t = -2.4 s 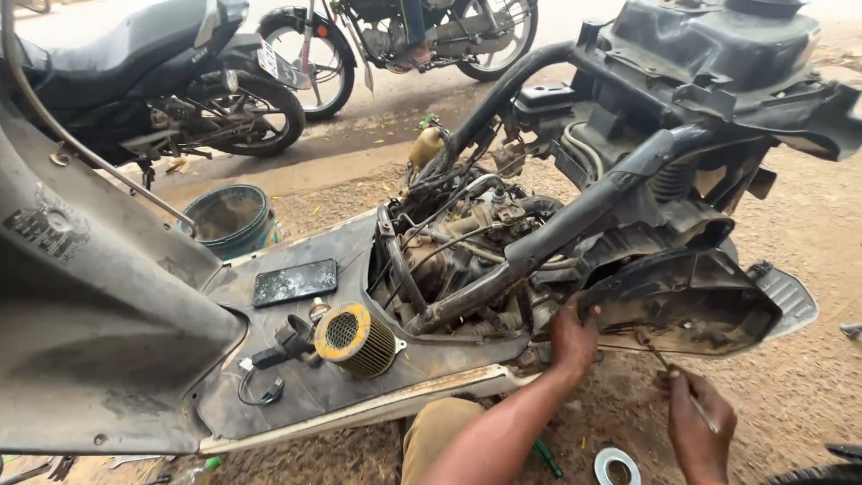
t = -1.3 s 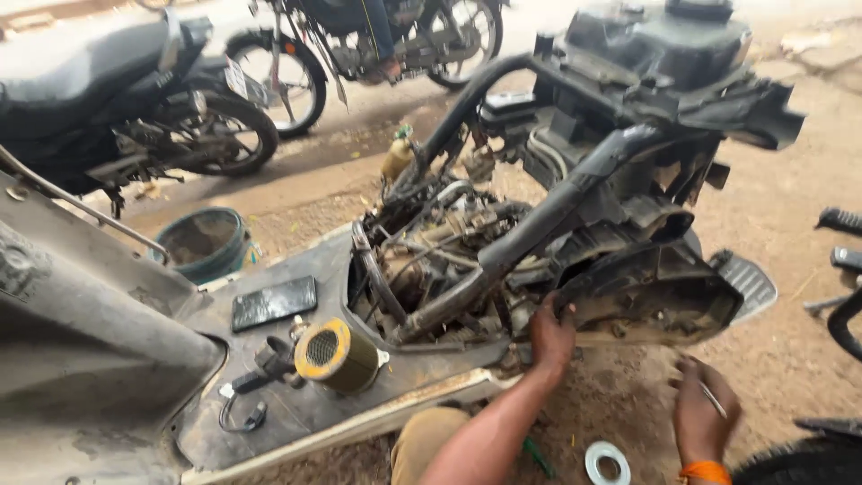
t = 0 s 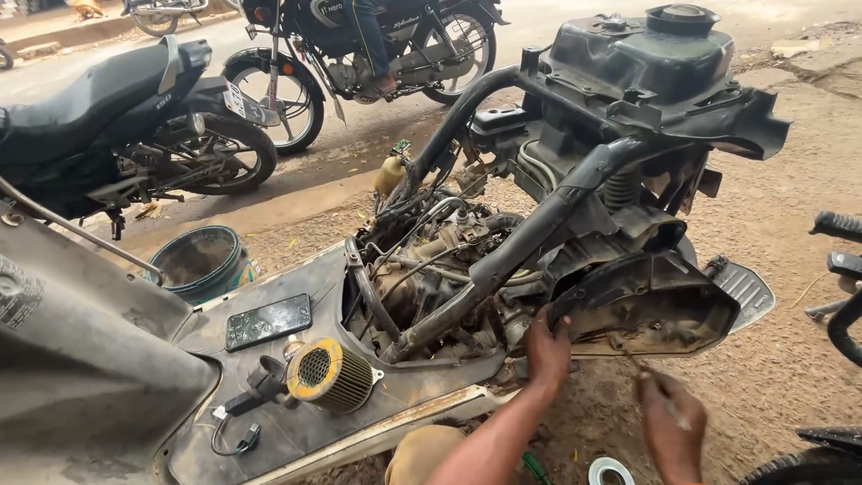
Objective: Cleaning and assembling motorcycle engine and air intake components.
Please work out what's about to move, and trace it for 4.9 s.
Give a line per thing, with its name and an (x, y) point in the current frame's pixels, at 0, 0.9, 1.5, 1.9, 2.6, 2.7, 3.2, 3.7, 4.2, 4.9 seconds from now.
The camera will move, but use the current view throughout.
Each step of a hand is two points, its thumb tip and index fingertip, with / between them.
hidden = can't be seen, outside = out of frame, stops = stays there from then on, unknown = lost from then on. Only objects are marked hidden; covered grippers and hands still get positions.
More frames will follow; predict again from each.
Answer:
black plastic air filter cover: (644, 307) (637, 320) (642, 321) (644, 318) (636, 317) (642, 315) (640, 312) (635, 309) (615, 296) (626, 309)
thin metal scraping tool: (657, 391) (688, 412) (723, 429) (711, 409) (713, 420) (719, 412) (725, 410) (698, 411) (821, 402) (710, 410)
left hand: (567, 315)/(558, 303) (566, 323)/(556, 308) (569, 323)/(561, 309) (571, 321)/(564, 309) (567, 321)/(563, 308) (567, 322)/(563, 309) (565, 312)/(561, 299) (563, 309)/(557, 297) (554, 296)/(546, 283) (556, 312)/(547, 295)
right hand: (658, 378)/(655, 375) (662, 399)/(655, 402) (713, 401)/(706, 396) (708, 396)/(710, 388) (702, 396)/(706, 389) (707, 398)/(711, 392) (712, 400)/(711, 392) (705, 400)/(695, 394) (817, 388)/(803, 378) (706, 424)/(705, 403)

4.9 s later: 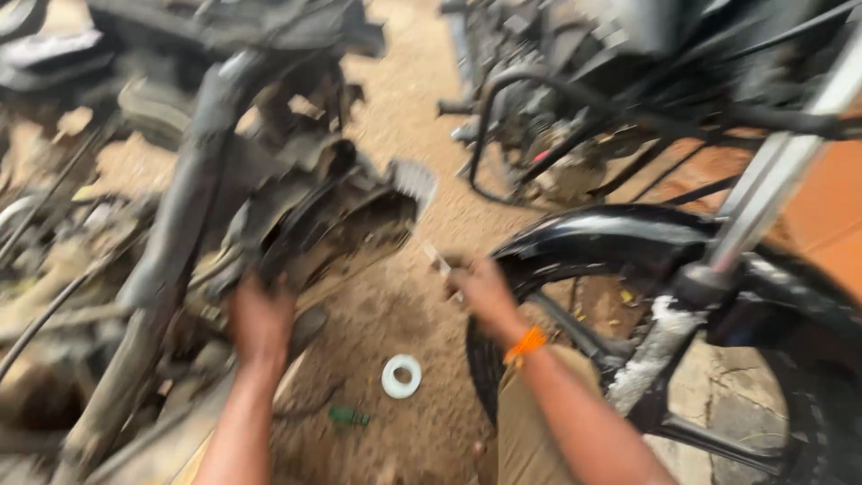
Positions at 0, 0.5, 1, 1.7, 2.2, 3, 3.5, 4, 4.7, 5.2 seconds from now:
black plastic air filter cover: (339, 232) (349, 238) (362, 226) (367, 226) (363, 227) (373, 237) (372, 237) (368, 243) (425, 288) (427, 352)
thin metal scraping tool: (442, 267) (426, 254) (450, 223) (456, 238) (447, 258) (428, 291) (423, 290) hidden hidden hidden
left hand: (280, 279)/(261, 270) (283, 288)/(264, 279) (302, 283)/(295, 279) (309, 282)/(295, 273) (305, 285)/(295, 272) (304, 283)/(291, 276) (305, 287)/(290, 282) (299, 307)/(298, 292) (393, 333)/(409, 302) (391, 346)/(398, 331)
right hand: (444, 280)/(437, 264) (447, 258)/(437, 252) (460, 238)/(457, 232) (471, 254)/(466, 239) (468, 274)/(455, 263) (442, 292)/(431, 280) (433, 289)/(427, 282) (461, 270)/(453, 269) (469, 256)/(469, 273) (475, 295)/(474, 293)

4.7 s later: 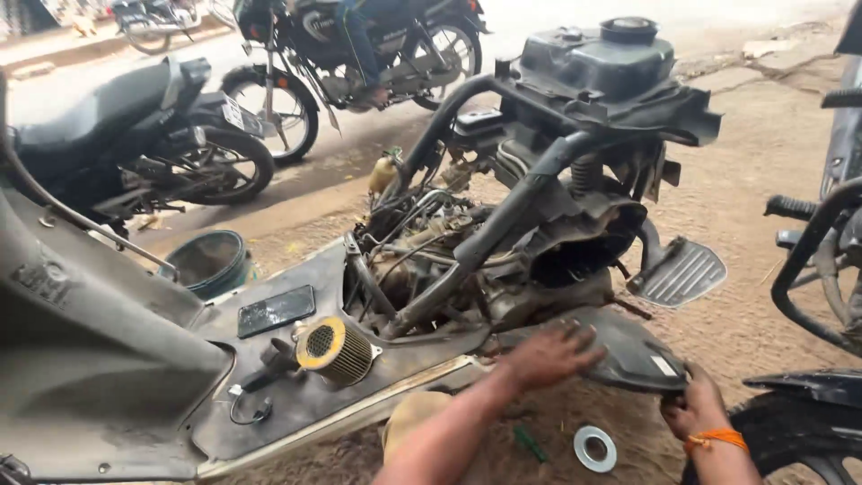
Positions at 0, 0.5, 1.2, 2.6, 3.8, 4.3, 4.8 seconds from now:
black plastic air filter cover: (620, 350) (589, 399) (575, 353) (559, 267) (570, 275) (582, 274) (584, 272)
thin metal scraping tool: hidden hidden (645, 377) (630, 309) (611, 324) (642, 317) (641, 322)
left hand: (571, 360)/(600, 346) (561, 370)/(574, 364) (544, 378)/(570, 358) (496, 274)/(496, 259) (511, 289)/(511, 276) (519, 290)/(520, 277) (518, 289)/(522, 276)
right hand: (683, 356)/(673, 370) (668, 396)/(667, 396) (668, 397)/(661, 392) (648, 337)/(640, 318) (624, 343)/(617, 329) (646, 339)/(645, 324) (647, 344)/(650, 330)

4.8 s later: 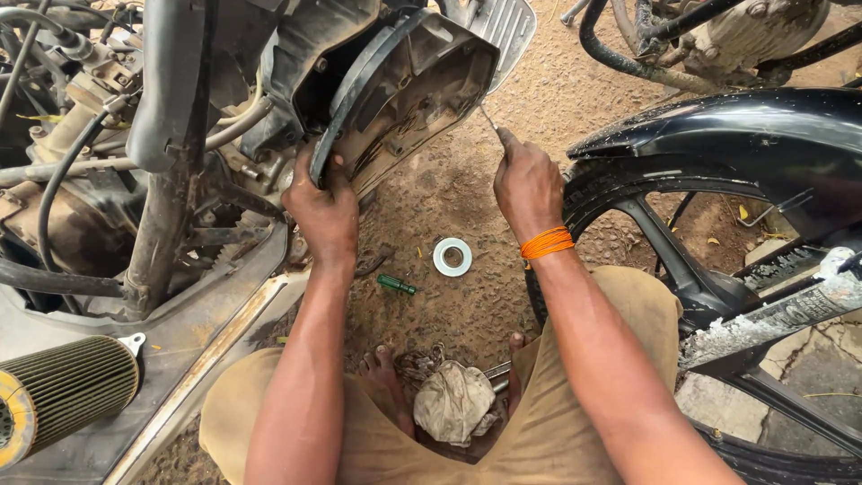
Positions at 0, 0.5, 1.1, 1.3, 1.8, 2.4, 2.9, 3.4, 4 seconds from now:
thin metal scraping tool: (493, 125) (434, 164) (460, 143) (471, 157) (460, 168) (447, 181) (469, 171) (475, 152) (466, 142)
right hand: (508, 150)/(505, 130) (453, 181)/(446, 167) (457, 195)/(467, 160) (470, 188)/(464, 153) (468, 187)/(465, 171) (460, 191)/(456, 177) (471, 185)/(461, 163) (472, 178)/(470, 163) (478, 168)/(466, 147)

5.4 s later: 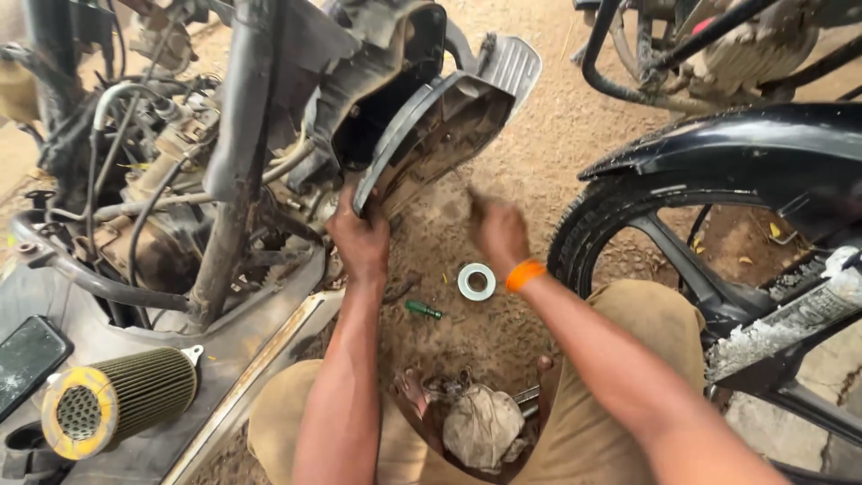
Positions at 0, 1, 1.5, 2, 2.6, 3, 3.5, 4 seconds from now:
black plastic air filter cover: (434, 135) (433, 132) (437, 139) (441, 133) (457, 153) (438, 95) (447, 123) (440, 107)
thin metal scraping tool: (467, 190) (413, 240) (423, 249) (437, 224) (436, 264) (439, 189) (439, 195) (440, 201)
left hand: (368, 193)/(360, 174) (370, 197)/(357, 170) (371, 204)/(363, 168) (373, 208)/(364, 174) (392, 232)/(372, 193) (386, 157)/(359, 130) (371, 142)/(366, 117) (363, 173)/(355, 122)
right hand: (478, 214)/(474, 199) (438, 250)/(441, 236) (440, 250)/(438, 242) (446, 248)/(442, 239) (454, 269)/(456, 255) (453, 203)/(442, 189) (448, 243)/(441, 233) (447, 236)/(446, 228)

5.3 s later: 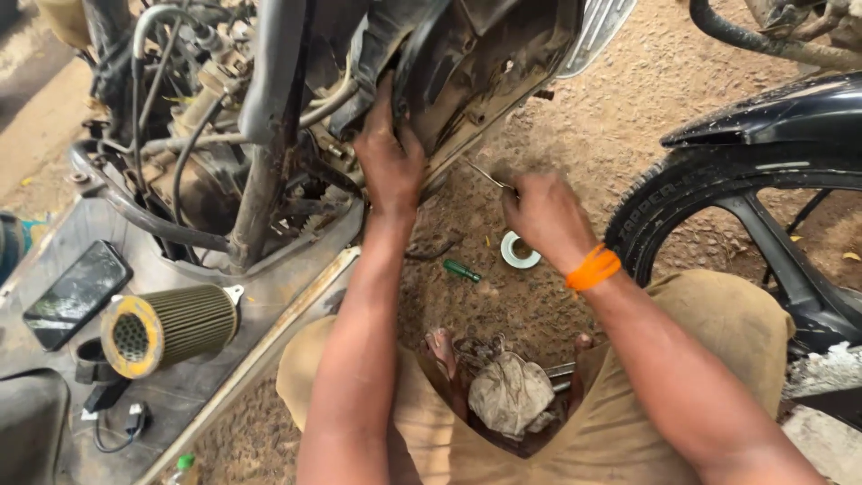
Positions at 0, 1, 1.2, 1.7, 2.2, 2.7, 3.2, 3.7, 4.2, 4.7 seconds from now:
black plastic air filter cover: (488, 61) (500, 53) (500, 57) (492, 64) (493, 62) (497, 59) (496, 56) (496, 53) (519, 57) (507, 41)
thin metal scraping tool: (493, 181) (510, 154) (460, 199) (481, 167) (463, 189) (483, 168) (513, 160) (457, 182) (456, 173) (466, 165)
left hand: (395, 117)/(392, 69) (409, 129)/(399, 76) (406, 126)/(398, 72) (405, 123)/(397, 75) (407, 125)/(398, 75) (407, 124)/(402, 71) (407, 124)/(403, 71) (406, 127)/(398, 71) (414, 120)/(415, 86) (414, 122)/(404, 95)
right hand: (511, 186)/(499, 169) (514, 174)/(512, 176) (483, 212)/(486, 225) (509, 175)/(498, 169) (495, 192)/(491, 189) (514, 171)/(509, 164) (524, 159)/(514, 152) (485, 196)/(473, 181) (488, 199)/(477, 186) (495, 190)/(490, 188)

